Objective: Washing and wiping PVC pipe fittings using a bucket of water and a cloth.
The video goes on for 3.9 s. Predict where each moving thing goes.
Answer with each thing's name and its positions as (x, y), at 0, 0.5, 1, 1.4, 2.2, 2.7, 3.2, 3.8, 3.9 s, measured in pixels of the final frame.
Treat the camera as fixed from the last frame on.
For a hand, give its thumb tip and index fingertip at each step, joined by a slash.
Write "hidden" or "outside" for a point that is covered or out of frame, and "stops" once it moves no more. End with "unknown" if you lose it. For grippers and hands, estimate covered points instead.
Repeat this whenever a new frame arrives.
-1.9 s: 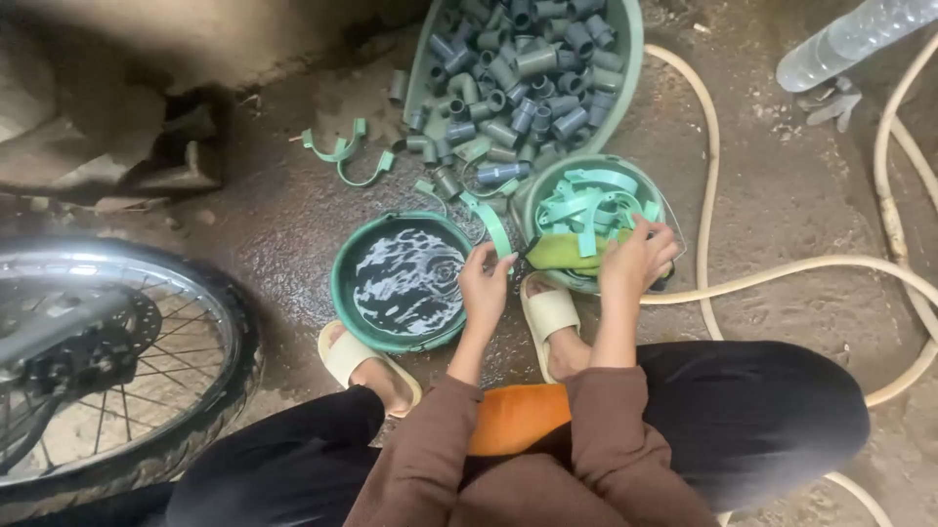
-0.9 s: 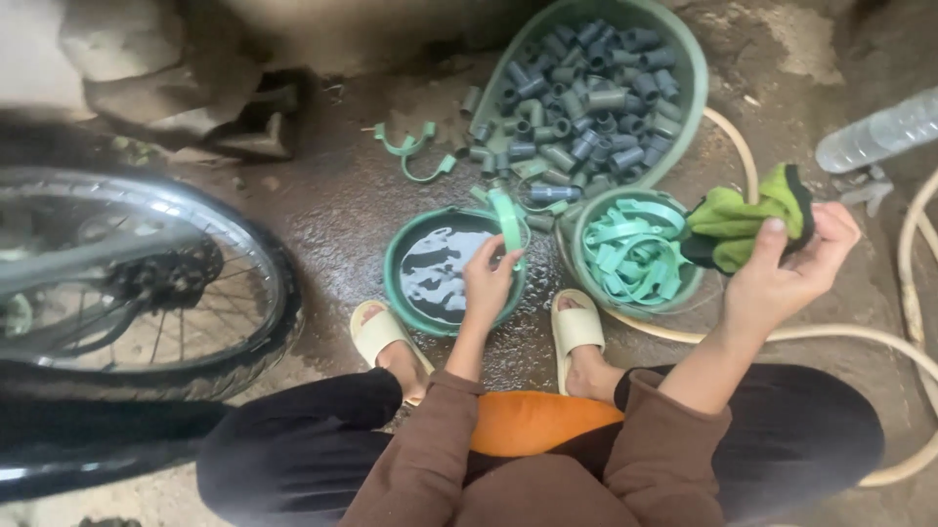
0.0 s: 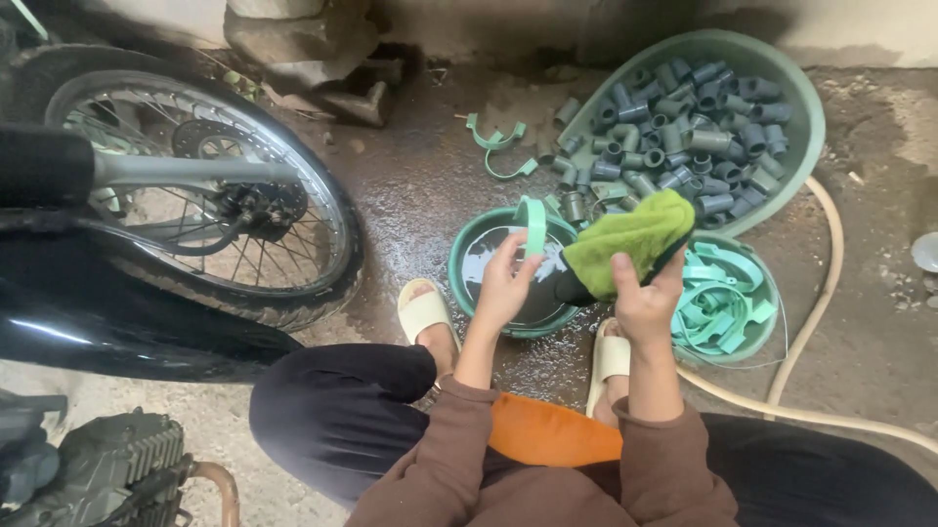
green and black cloth: (627, 246) (591, 256) (591, 262) (548, 281) (557, 277) (608, 261) (567, 290) stops
mint green pipe clamp: (533, 228) (534, 232) (512, 249) (514, 251) (520, 233) (510, 230) (514, 224) stops
left hand: (541, 254)/(540, 236) (560, 272)/(550, 255) (511, 237)/(534, 221) (523, 248)/(546, 228) (525, 246)/(544, 221) (526, 246)/(534, 213) (542, 248)/(542, 212) stops
right hand: (614, 254)/(661, 222) (624, 245)/(626, 220) (596, 271)/(611, 249) (539, 281)/(548, 265) (535, 271)/(545, 257) (595, 253)/(618, 235) (557, 293)/(554, 268) stops

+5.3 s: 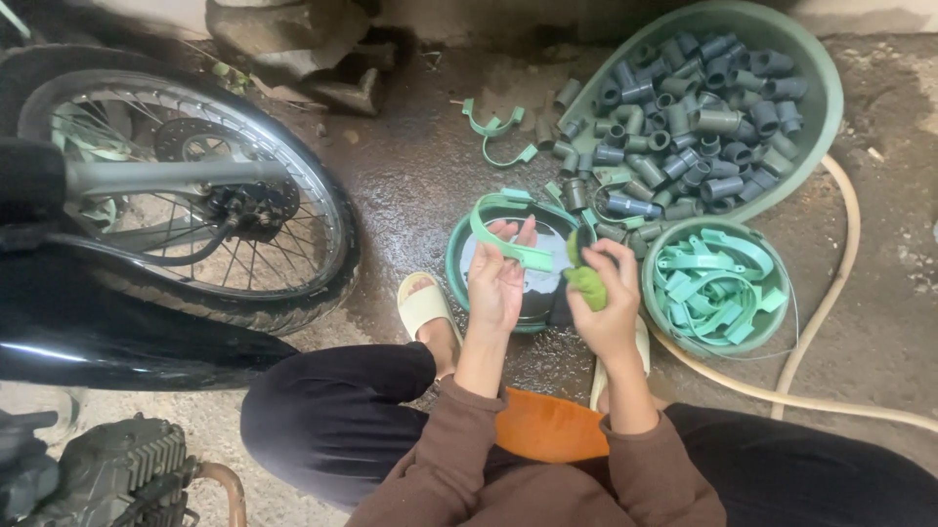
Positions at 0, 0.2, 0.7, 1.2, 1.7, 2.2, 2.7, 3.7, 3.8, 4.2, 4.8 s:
green and black cloth: (582, 280) (546, 280) (547, 273) (551, 270) (559, 273) (584, 264) (588, 265) (573, 295) (561, 287) (581, 276) (567, 286)
mint green pipe clamp: (495, 239) (486, 241) (501, 250) (493, 255) (502, 260) (507, 246) (529, 253) (543, 253) (546, 242) (557, 278) (570, 259)
left hand: (487, 240)/(503, 224) (480, 242)/(488, 223) (486, 249)/(494, 228) (506, 243)/(512, 235) (523, 250)/(518, 248) (483, 244)/(492, 239) (501, 245)/(513, 245) (516, 259)/(570, 256) (514, 278)/(579, 272) (529, 267)/(561, 284) (527, 266)/(535, 296)
right hand: (576, 283)/(578, 254) (542, 299)/(538, 267) (534, 279)/(541, 265) (535, 276)/(550, 259) (548, 275)/(558, 262) (571, 267)/(595, 248) (574, 274)/(594, 252) (558, 317)/(560, 295) (547, 305)/(544, 289) (594, 261)/(579, 254) (554, 297)/(547, 290)

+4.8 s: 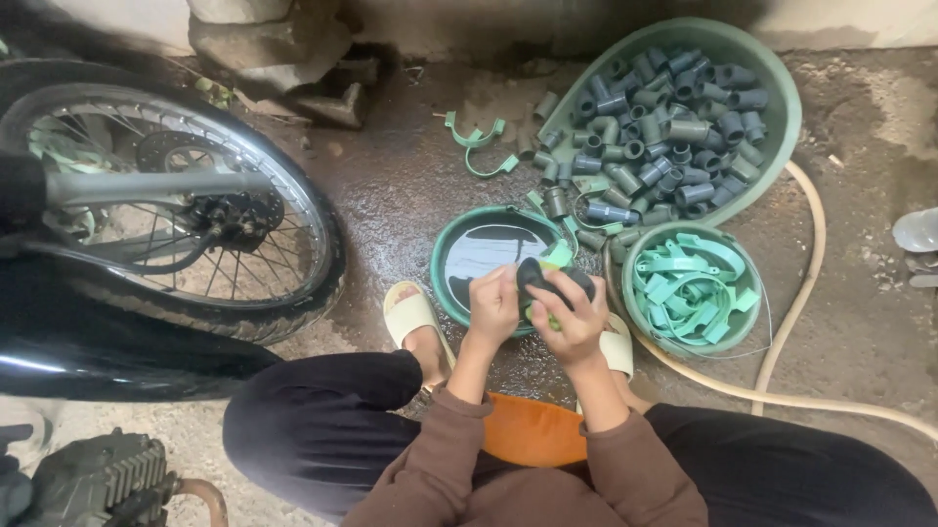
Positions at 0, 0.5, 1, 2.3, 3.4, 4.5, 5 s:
green and black cloth: (551, 287) (577, 267) (558, 270) (601, 263) (594, 257) (604, 253) (601, 263)
mint green pipe clamp: (553, 261) (550, 282) (543, 282) (505, 241) (546, 264) stops
left hand: (511, 268)/(520, 298) (518, 284)/(520, 314) (516, 280)/(521, 321) (554, 301)/(552, 305) (526, 278)/(535, 295) (524, 269)/(534, 289) (525, 268)/(531, 294)
right hand: (539, 298)/(531, 292) (588, 269)/(574, 260) (573, 267)/(555, 258) (622, 267)/(592, 264) (616, 258)/(598, 248) (629, 268)/(605, 247) (623, 261)/(621, 243)

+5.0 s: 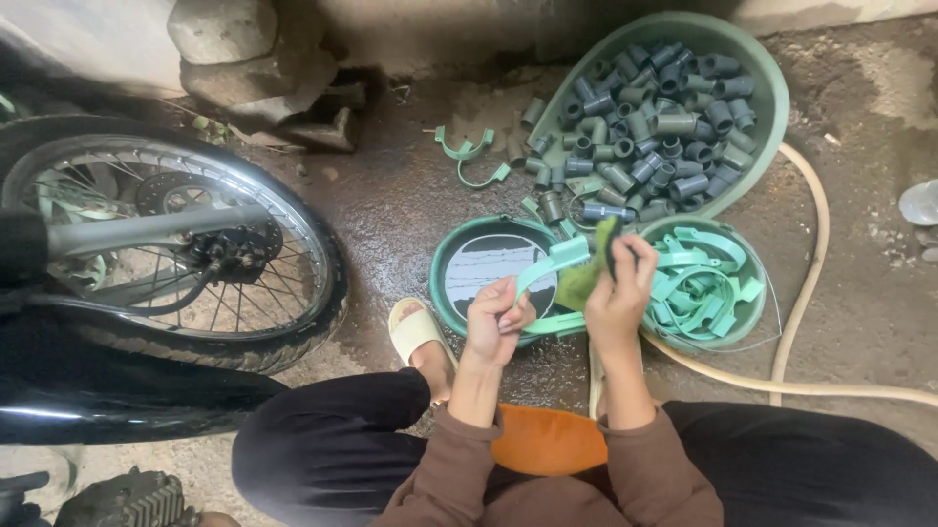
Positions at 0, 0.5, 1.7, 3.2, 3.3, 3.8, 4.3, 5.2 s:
green and black cloth: (591, 266) (593, 267) (563, 298) (543, 266) (550, 268) (528, 305) (525, 296) (516, 315)
mint green pipe clamp: (536, 275) (541, 278) (516, 279) (512, 291) (517, 293) (505, 306) (500, 300) (492, 317)
left hand: (515, 277)/(524, 303) (521, 288)/(528, 312) (484, 265)/(522, 250) (498, 266)/(531, 256) (504, 265)/(544, 256) (494, 269)/(529, 264) (470, 269)/(516, 249) (474, 289)/(510, 262)
right hand: (613, 262)/(608, 245) (614, 259)/(607, 242) (594, 294)/(577, 291) (542, 271)/(538, 279) (550, 270)/(549, 283) (525, 323)/(516, 326) (519, 320)/(505, 309) (521, 341)/(496, 331)

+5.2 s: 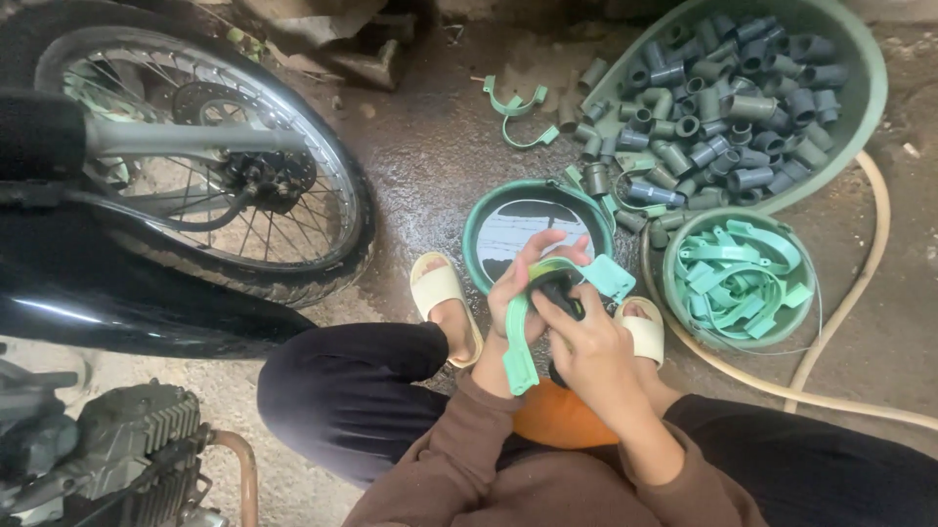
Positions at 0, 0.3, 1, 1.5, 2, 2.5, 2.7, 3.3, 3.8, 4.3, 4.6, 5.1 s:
green and black cloth: (558, 290) (560, 280) (510, 344) (546, 327) (575, 281) (546, 311) (551, 310) (626, 249) (634, 238) (648, 292) (643, 288) (663, 278)
mint green pipe clamp: (532, 288) (545, 280) (523, 357) (561, 302) (587, 258) (559, 250) (568, 247) (600, 234) (597, 235) (570, 226) (582, 249) (613, 237)
left hand: (518, 257)/(561, 233) (501, 252)/(577, 236) (556, 280)/(548, 271) (546, 245)/(554, 231) (551, 244)/(604, 223) (532, 257)/(565, 214) (543, 260)/(572, 216) (583, 271)/(590, 220) (587, 287)/(581, 232) (554, 282)/(536, 207) (556, 271)/(569, 211) (598, 279)/(603, 282)
right hand: (560, 317)/(535, 303) (558, 288)/(565, 281) (527, 361)/(511, 361) (552, 332)/(549, 290) (576, 307)/(562, 261) (550, 330)/(526, 307) (558, 329)/(529, 307) (630, 267)/(615, 246) (642, 250)/(622, 244) (672, 251)/(683, 212) (645, 259)/(660, 241) (655, 288)/(650, 272)

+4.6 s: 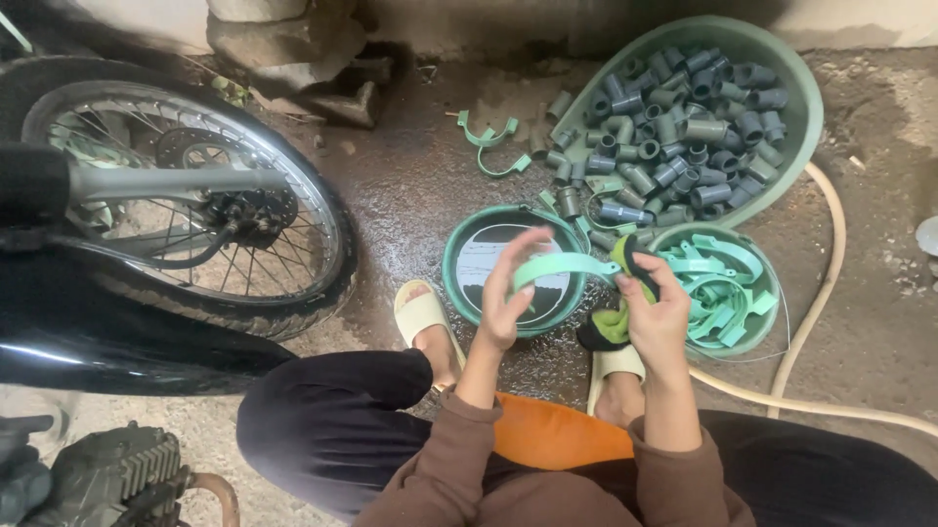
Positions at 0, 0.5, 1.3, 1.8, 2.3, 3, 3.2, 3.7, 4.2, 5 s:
green and black cloth: (619, 300) (635, 289) (571, 281) (576, 291) (575, 282) (620, 316) (718, 311) (712, 324) (740, 316) (740, 316)
mint green pipe clamp: (557, 265) (585, 252) (541, 247) (535, 272) (523, 266) (593, 267) (670, 267) (709, 286) (700, 277) (700, 277)
left hand: (534, 288)/(543, 230) (574, 293)/(579, 295) (531, 278)/(555, 235) (520, 259)/(530, 241) (499, 257)/(507, 243) (578, 270)/(580, 250) (665, 278)/(654, 242) (694, 299)/(682, 256) (600, 254)/(596, 241) (582, 203)/(581, 205)
right hand: (619, 273)/(631, 255) (629, 299)/(625, 284) (565, 300)/(552, 286) (584, 285)/(566, 286) (560, 290)/(567, 278) (664, 271)/(643, 272) (784, 297)/(772, 285) (733, 318)/(762, 302) (727, 283)/(742, 270) (587, 227)/(588, 232)

